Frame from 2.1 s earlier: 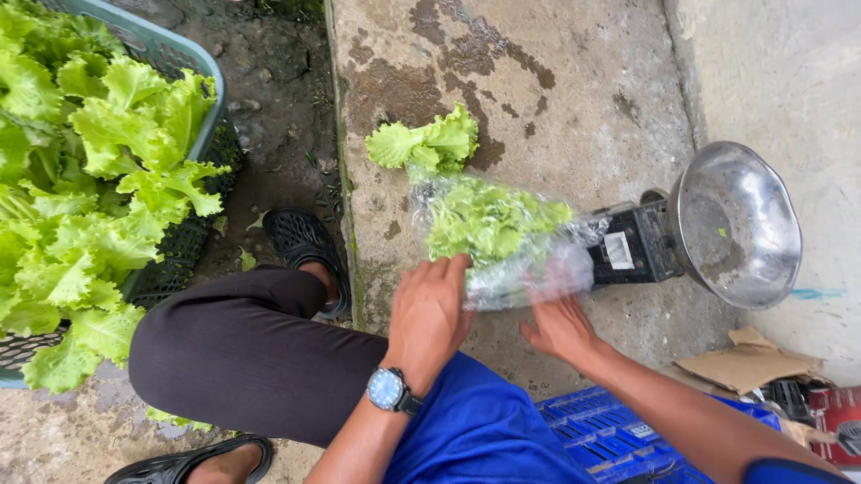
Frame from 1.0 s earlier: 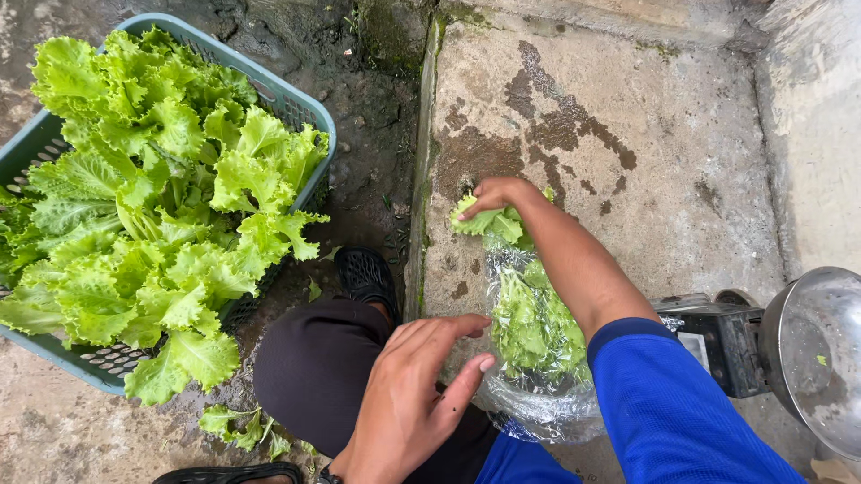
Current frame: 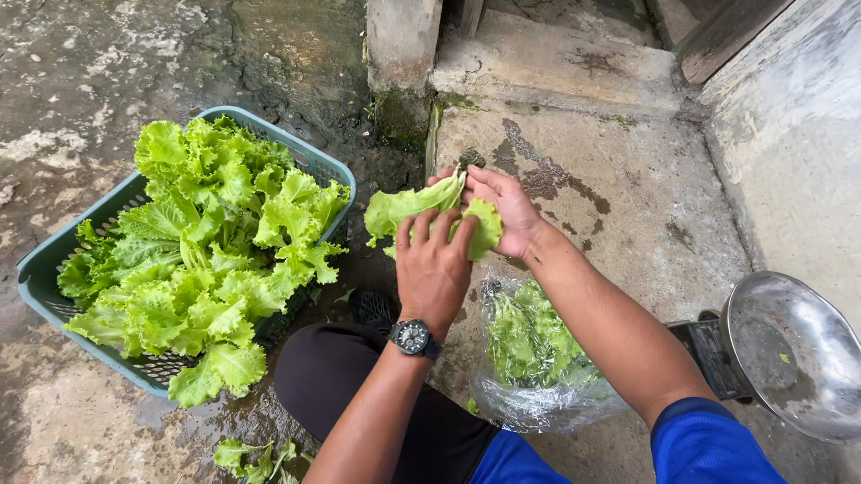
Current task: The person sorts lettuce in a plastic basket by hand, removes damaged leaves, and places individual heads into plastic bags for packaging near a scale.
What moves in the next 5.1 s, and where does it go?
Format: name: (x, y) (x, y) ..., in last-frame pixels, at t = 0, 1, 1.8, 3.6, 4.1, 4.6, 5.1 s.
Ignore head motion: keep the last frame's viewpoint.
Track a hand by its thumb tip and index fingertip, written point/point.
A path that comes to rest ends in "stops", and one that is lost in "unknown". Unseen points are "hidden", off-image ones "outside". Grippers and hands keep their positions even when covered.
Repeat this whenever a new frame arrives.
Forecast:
clear plastic bag of lettuce: (541, 352) (541, 352) (559, 337) (566, 262) (526, 238) (528, 236) (527, 230)
lettuce head with dark root plug: (437, 215) (567, 252) (542, 358) hidden hidden hidden hidden
left hand: (472, 249)/(474, 232) (585, 300)/(567, 255) (568, 420)/(569, 388) (529, 229)/(542, 217) (514, 313)/(509, 269) (536, 292)/(544, 264) (527, 286)/(534, 257)
right hand: (472, 177)/(441, 183) (576, 276)/(552, 230) (549, 401)/(558, 406) (586, 214)/(570, 195) (514, 272)/(528, 234) (524, 207)/(565, 190) (517, 231)/(537, 198)

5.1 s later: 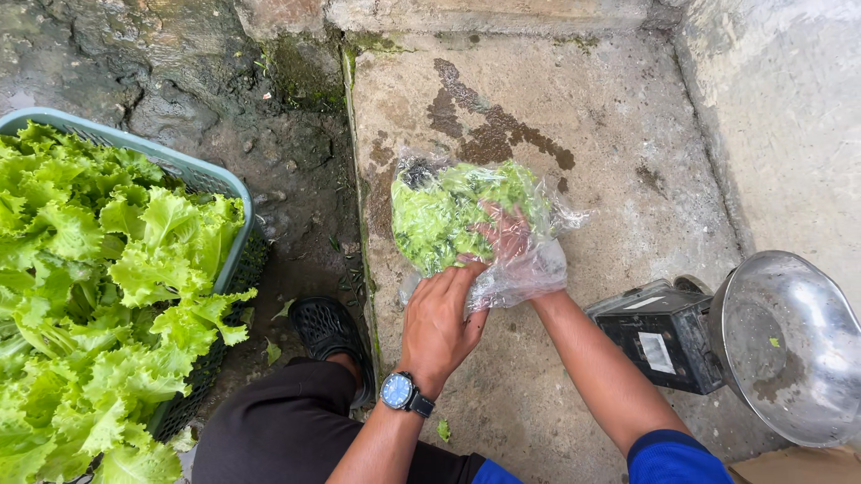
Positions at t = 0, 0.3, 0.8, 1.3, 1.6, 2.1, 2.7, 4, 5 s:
clear plastic bag of lettuce: (478, 229) (477, 229) (475, 235) (474, 221) (476, 221) (481, 224) (483, 223) (480, 249) (462, 253)
left hand: (484, 313)/(488, 278) (484, 316)/(489, 280) (491, 325)/(498, 293) (500, 322)/(513, 288) (507, 317)/(517, 287) (516, 312)/(528, 284) (516, 311)/(522, 278) (477, 358)/(477, 338) (431, 386)/(393, 324)
right hand: (467, 222)/(486, 180) (471, 262)/(464, 230) (459, 225)/(462, 191) (441, 183)/(440, 171) (474, 174)/(476, 180) (475, 175)/(480, 169) (469, 175)/(475, 168) (467, 248)/(490, 192) (454, 273)/(501, 190)

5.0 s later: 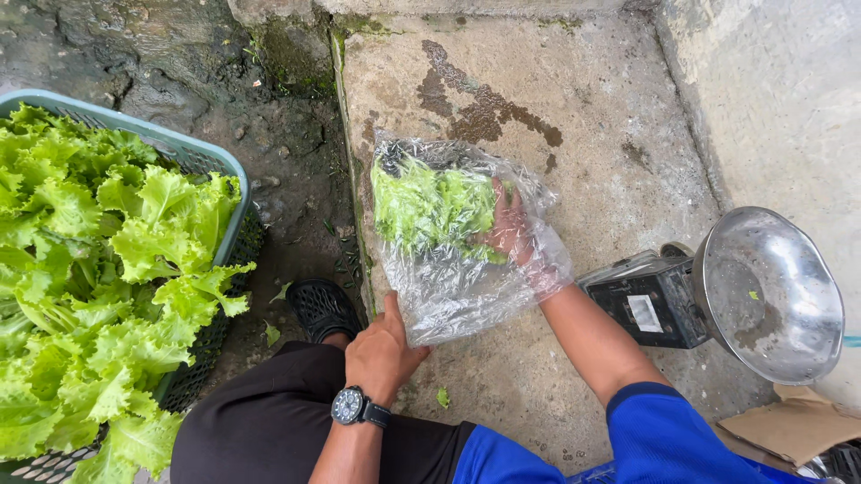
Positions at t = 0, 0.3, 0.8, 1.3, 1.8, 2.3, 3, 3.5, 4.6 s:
clear plastic bag of lettuce: (457, 229) (457, 225) (466, 234) (356, 323) stops
lettuce head with long fibrous roots: hidden hidden hidden hidden (165, 222) (163, 225) (131, 249) (120, 483) (166, 435)
left hand: (431, 357)/(393, 300) (413, 331)/(396, 280) (413, 296)/(414, 290) outside outside/(7, 459) outside outside (135, 483)/(85, 445) outside
right hand: (451, 249)/(492, 168) (461, 317)/(487, 283) (515, 290)/(536, 249) (436, 310)/(410, 268) (142, 304)/(147, 301) (170, 281)/(188, 262) (129, 216)/(127, 210) (141, 378)/(138, 367) (184, 359)/(155, 351)

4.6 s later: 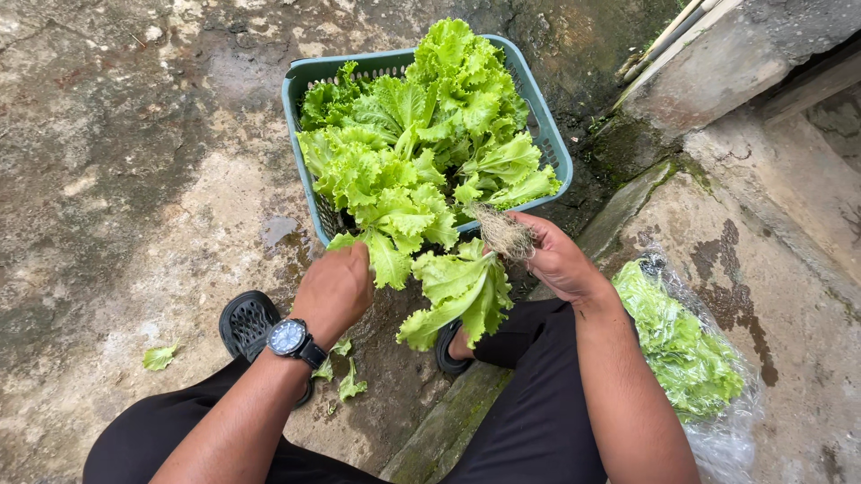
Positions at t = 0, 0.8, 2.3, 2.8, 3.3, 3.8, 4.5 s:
lettuce head with long fibrous roots: (468, 282) (463, 280) (462, 312) (469, 323) (492, 312) (462, 264) (446, 278)
left hand: (376, 281)/(366, 278) (442, 263)/(448, 241) (455, 275)/(444, 288) (454, 283)/(458, 281) (366, 302)/(367, 311) (390, 354)/(394, 354) (454, 255)/(454, 256)
right hand: (502, 254)/(493, 234) (494, 247)/(493, 226) (474, 260)/(461, 251) (463, 266)/(470, 250) (485, 251)/(476, 251) (500, 240)/(493, 231) (461, 248)/(467, 248)

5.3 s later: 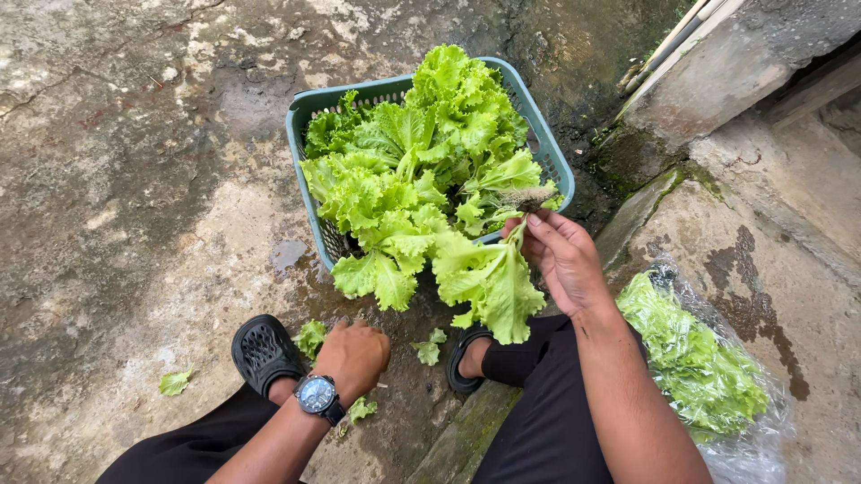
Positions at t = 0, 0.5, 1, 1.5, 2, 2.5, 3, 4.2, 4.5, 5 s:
clear plastic bag of lettuce: (700, 370) (700, 370) (700, 370) (700, 370) (775, 448) (782, 432) stops
lettuce head with long fibrous roots: (498, 269) (448, 307) (372, 294) (375, 290) (365, 287) (376, 267) (362, 254) (672, 309) (693, 384) (666, 365)
left hand: (378, 366)/(378, 366) (445, 297)/(429, 262) (361, 260)/(362, 237) (368, 260)/(366, 239) (355, 261)/(352, 240) (364, 241)/(363, 227) (351, 223)/(349, 204) (412, 226)/(405, 195) (373, 236)/(359, 205) (380, 233)/(357, 195)
right hand: (530, 231)/(521, 229) (445, 261)/(430, 252) (756, 386)/(799, 370) (794, 423)/(803, 439) outside (818, 290)/(827, 279) (470, 188)/(468, 191) (658, 319)/(657, 299) (668, 386)/(673, 354) (579, 241)/(580, 211)

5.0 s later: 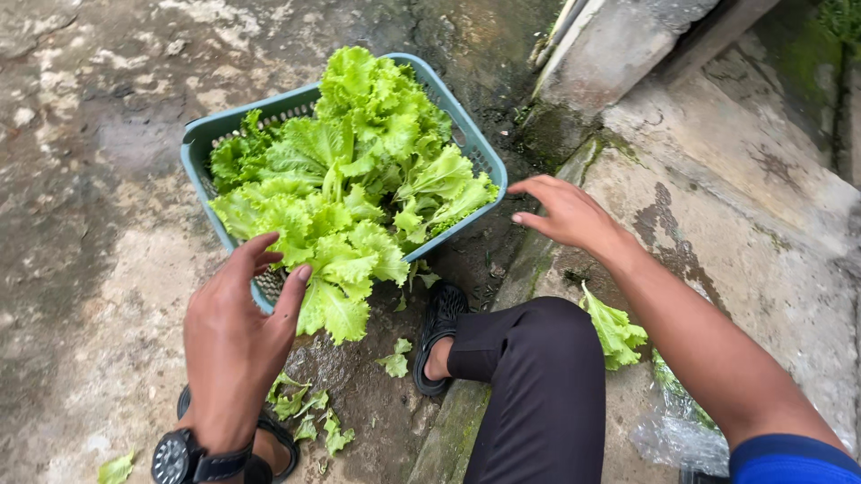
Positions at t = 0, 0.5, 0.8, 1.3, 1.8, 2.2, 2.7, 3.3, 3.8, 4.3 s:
small lettuce head with round root plug: hidden (441, 196) (426, 208) (492, 170) (399, 330) (407, 340) (420, 288) (401, 342) (410, 339) (386, 327)
left hand: (312, 282)/(276, 245) (325, 269)/(291, 235) (309, 266)/(279, 235) (350, 276)/(332, 247) (425, 322)/(406, 294) (411, 319)/(405, 299) (379, 350)/(380, 348) (406, 327)/(403, 308) (407, 327)/(406, 317) (367, 304)/(378, 275)
right hand: (518, 233)/(513, 202) (400, 219)/(411, 217) (415, 180)/(421, 180) (529, 145)/(520, 141) (415, 293)/(401, 276) (411, 298)/(399, 284) (450, 259)/(438, 242) (414, 301)/(413, 290) (420, 292)/(418, 288) (412, 296)/(392, 279)

